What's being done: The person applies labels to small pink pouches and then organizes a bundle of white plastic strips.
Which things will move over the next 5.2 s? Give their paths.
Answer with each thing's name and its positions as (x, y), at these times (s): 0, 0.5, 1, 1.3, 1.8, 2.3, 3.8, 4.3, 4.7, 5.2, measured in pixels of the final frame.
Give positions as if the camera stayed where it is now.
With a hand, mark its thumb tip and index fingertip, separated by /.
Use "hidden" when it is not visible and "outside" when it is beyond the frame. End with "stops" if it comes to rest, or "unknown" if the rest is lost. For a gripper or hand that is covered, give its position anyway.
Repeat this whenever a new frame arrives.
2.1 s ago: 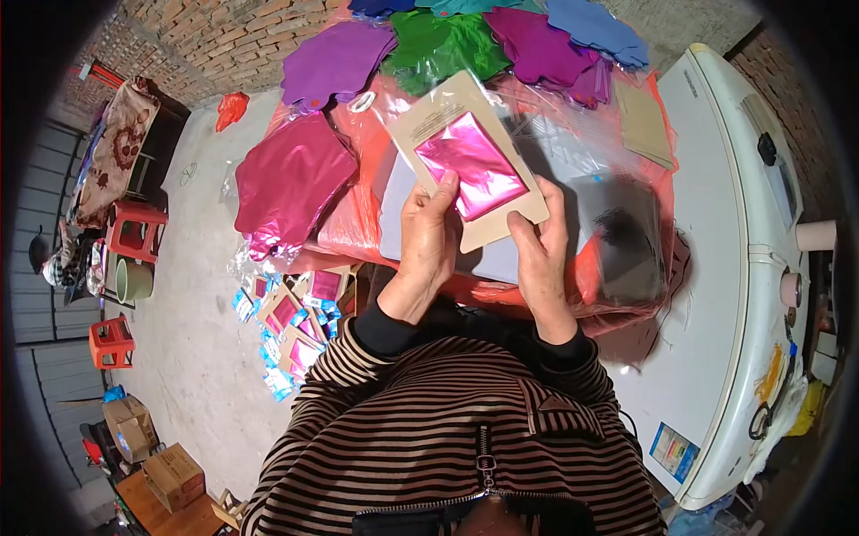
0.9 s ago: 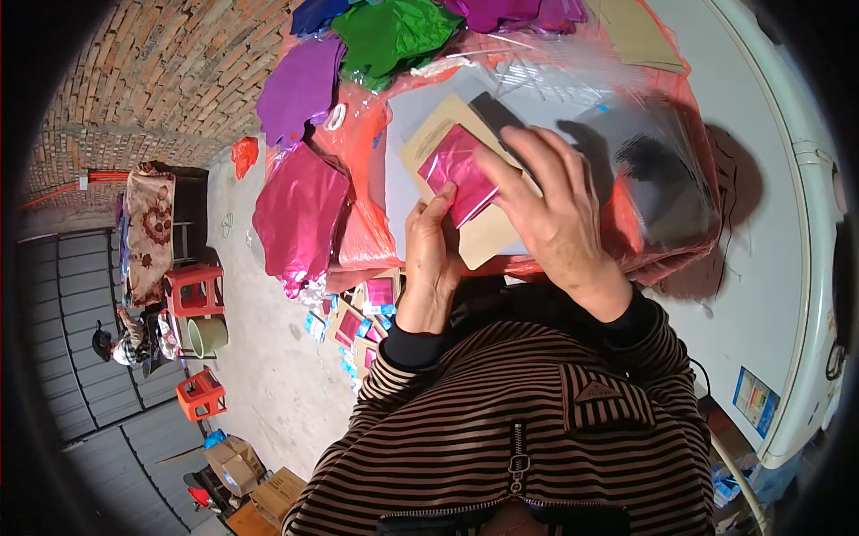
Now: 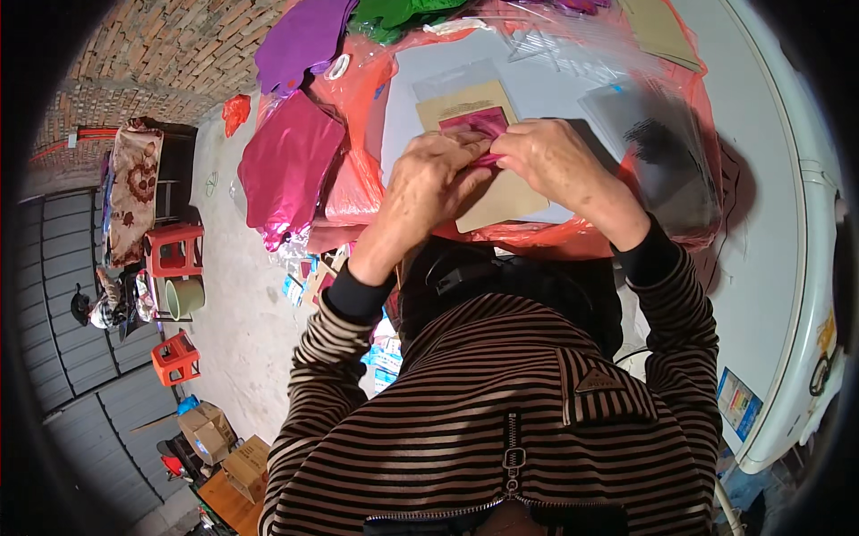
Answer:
folded pink foil balloon: (476, 130) (485, 132) (457, 114) (443, 113) (477, 157) (484, 161) (477, 162) (474, 164) (482, 162) (487, 158)
brown card with blue label in clear sleeve: (478, 150) (477, 148) (469, 139) (452, 132) (467, 169) (467, 169) (468, 167) (467, 167) (469, 161) (472, 155)
left hand: (487, 177)/(494, 134) (471, 157)/(473, 139) (431, 128)/(435, 111) (412, 129)/(415, 110) (458, 189)/(463, 180) (468, 198)/(471, 189) (457, 192)/(460, 188) (471, 216)/(466, 197) (486, 197)/(491, 147) (492, 190)/(502, 140)
right hand: (507, 161)/(503, 149) (507, 218)/(506, 190) (493, 183)/(484, 163) (480, 184)/(473, 164) (434, 79)/(425, 71) (362, 64)/(351, 63) (518, 234)/(512, 199) (513, 230)/(513, 197) (514, 233)/(514, 202) (527, 217)/(514, 200)

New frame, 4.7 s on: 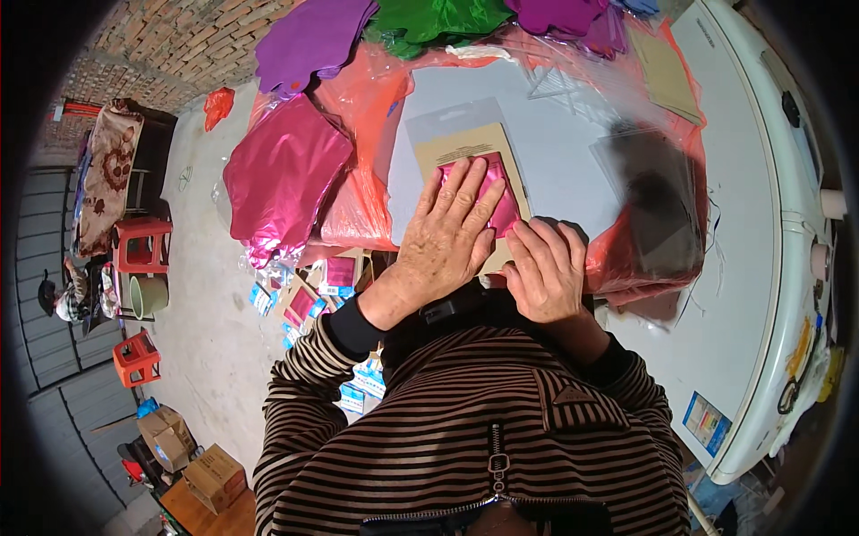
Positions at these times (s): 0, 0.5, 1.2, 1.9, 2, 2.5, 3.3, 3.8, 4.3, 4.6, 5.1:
folded pink foil balloon: (489, 194) (494, 191) (498, 192) (486, 187) (488, 187) (487, 186) (485, 162) (499, 158) (500, 147) (515, 151) (516, 148)
brown card with blue label in clear sleeve: (475, 192) (479, 186) (482, 181) (482, 181) (484, 181) (485, 180) (481, 153) (495, 149) (496, 140) (513, 141) (514, 139)
left hand: (488, 229)/(501, 180) (495, 223)/(511, 175) (500, 232)/(509, 181) (494, 227)/(450, 163) (493, 226)/(443, 164) (485, 224)/(421, 167) (477, 212)/(474, 200) (485, 200)/(481, 187) (493, 187)/(491, 184) (503, 195)/(496, 184) (511, 194)/(504, 182)
right hand: (511, 266)/(515, 236) (526, 252)/(517, 235) (526, 236)/(520, 218) (522, 213)/(544, 185) (521, 212)/(543, 183) (520, 214)/(526, 196) (514, 196)/(520, 178) (519, 182)/(526, 167) (524, 184)/(531, 163) (537, 187)/(541, 147) (539, 166)/(548, 160)

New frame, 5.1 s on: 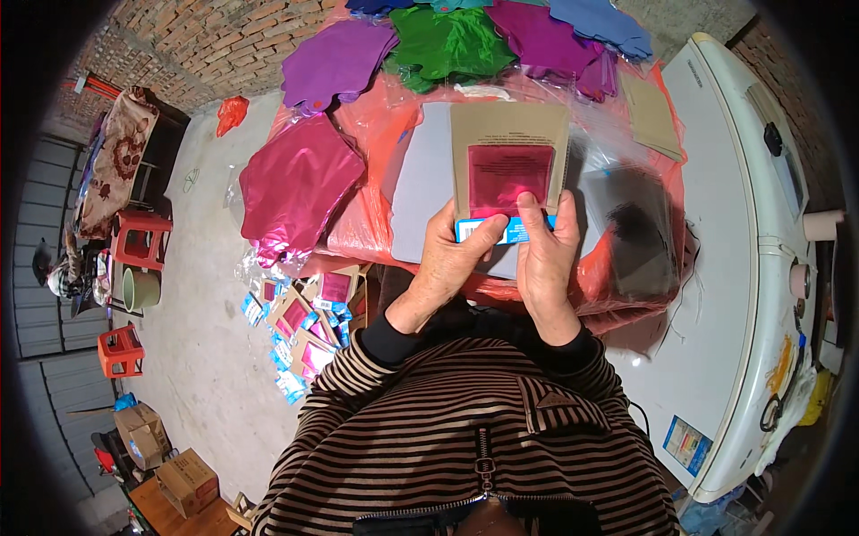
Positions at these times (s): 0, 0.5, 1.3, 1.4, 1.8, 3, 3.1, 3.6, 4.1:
folded pink foil balloon: (509, 180) (518, 174) (499, 180) (497, 176) (507, 182) (502, 167) (506, 173) (538, 174) (527, 172)
brown card with blue label in clear sleeve: (507, 172) (518, 167) (501, 166) (497, 163) (508, 168) (503, 157) (509, 162) (544, 162) (531, 163)
left hand: (502, 218)/(497, 208) (492, 194)/(500, 206) (458, 194)/(474, 217) (473, 198)/(484, 210) (491, 222)/(488, 228) (487, 198)/(490, 207) (487, 203)/(491, 212) (499, 201)/(494, 214) (499, 204)/(496, 227)
right hand: (527, 196)/(536, 191) (524, 199)/(539, 187) (513, 235)/(507, 231) (515, 233)/(515, 232) (518, 216)/(519, 214) (533, 211)/(540, 197) (528, 214)/(526, 204) (549, 213)/(532, 211) (539, 219)/(521, 227)

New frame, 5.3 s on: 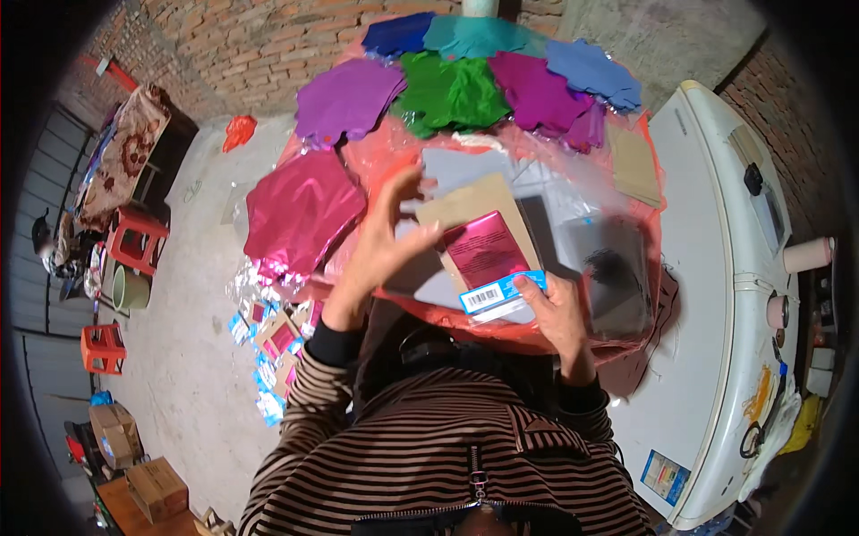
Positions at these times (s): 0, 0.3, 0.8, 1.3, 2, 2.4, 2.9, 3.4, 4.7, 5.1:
folded pink foil balloon: (483, 251) (489, 262) (492, 273) (477, 261) (480, 226) (487, 221) (489, 231) (481, 242) (484, 283) (469, 263)
brown card with blue label in clear sleeve: (481, 244) (488, 261) (488, 272) (474, 261) (482, 222) (490, 213) (496, 224) (485, 239) (483, 283) (471, 265)
left hand: (437, 213)/(429, 176) (469, 219)/(460, 227) (502, 260)/(491, 217) (515, 306)/(523, 249) (467, 280)/(455, 263) (476, 275)/(461, 255) (484, 275)/(475, 262) (442, 193)/(441, 211) (504, 256)/(488, 221) (513, 316)/(517, 257)
right hand: (516, 278)/(517, 284) (518, 285)/(521, 292) (517, 275)/(540, 287) (521, 267)/(539, 281) (494, 274)/(505, 281) (496, 269)/(504, 271) (494, 263)/(501, 264) (501, 272)/(501, 272) (512, 272)/(533, 278) (530, 278)/(546, 281)

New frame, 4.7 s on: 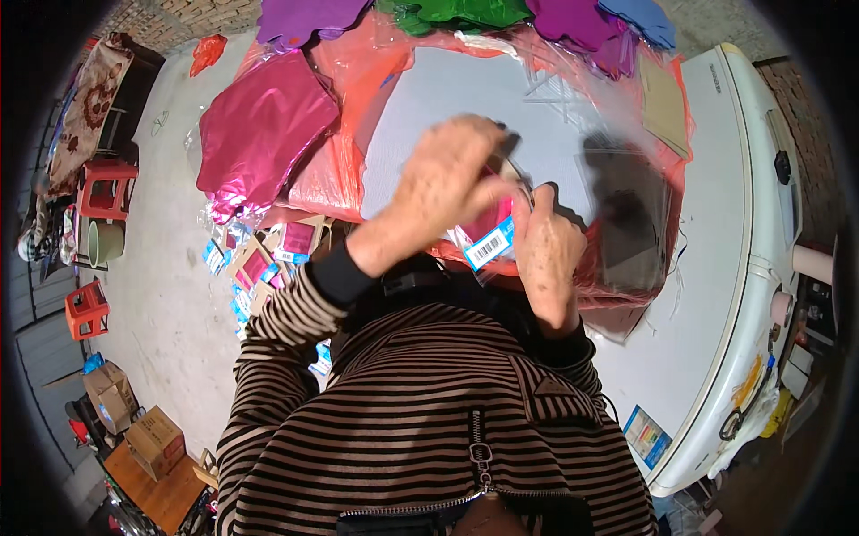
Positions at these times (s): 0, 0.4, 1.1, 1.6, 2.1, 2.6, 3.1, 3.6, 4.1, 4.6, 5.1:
folded pink foil balloon: (481, 210) (464, 186) (460, 181) (458, 177) (455, 171) (429, 161) (435, 154) (437, 152) (442, 146) stops
brown card with blue label in clear sleeve: (479, 210) (467, 189) (465, 186) (461, 180) (463, 175) (437, 167) (444, 162) (446, 160) (448, 154) stops
white plastic strip: hidden hidden hidden hidden hidden hidden hidden hidden (578, 98) (542, 90) (590, 86)
left hand: (511, 183)/(493, 138) (516, 255)/(526, 185) (500, 245)/(530, 192) (497, 244)/(535, 203) (495, 247)/(530, 200) (456, 226)/(495, 191) (466, 217)/(485, 191) (470, 211)/(478, 198) (474, 203)/(479, 188) stops
right hand: (515, 200)/(539, 209) (537, 209)/(555, 216) (500, 254)/(526, 214) (500, 262)/(512, 242) (508, 253)/(511, 244) (535, 244)/(536, 234) (627, 160)/(625, 149) (582, 130)/(593, 125) (590, 123)/(603, 119) (554, 118)/(568, 114) (609, 119)/(614, 119)

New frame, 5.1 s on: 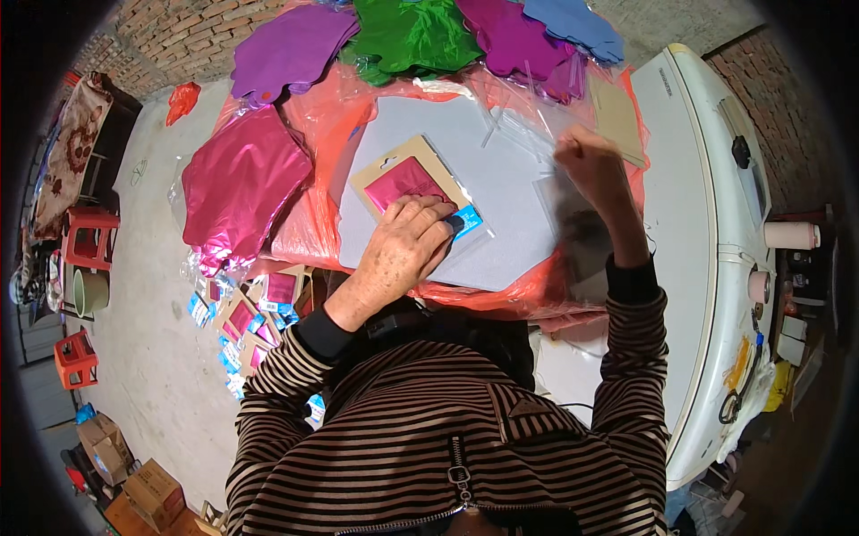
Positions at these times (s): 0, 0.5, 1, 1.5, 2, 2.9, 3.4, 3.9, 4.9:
folded pink foil balloon: (408, 192) (406, 190) (408, 193) (433, 219) (442, 210) (446, 204) stops
brown card with blue label in clear sleeve: (415, 198) (414, 197) (414, 199) (431, 221) (437, 213) (447, 208) stops
white plastic strip: (540, 114) (489, 257) (487, 251) (478, 243) hidden hidden hidden hidden hidden
left hand: (443, 242)/(449, 227) (441, 239)/(445, 227) (440, 242)/(444, 232) (446, 242)/(451, 207) (446, 233)/(470, 207) (419, 215)/(422, 173) (399, 235)/(397, 210) (436, 263)/(440, 209) (430, 255)/(429, 219)
right hand: (560, 143)/(566, 142) (528, 280)/(528, 277) (518, 281)/(520, 275) (482, 274)/(491, 268) (472, 261)/(482, 255) (468, 265)/(472, 238) (468, 267)/(477, 232) (467, 269)/(477, 232) (471, 182)/(486, 154)

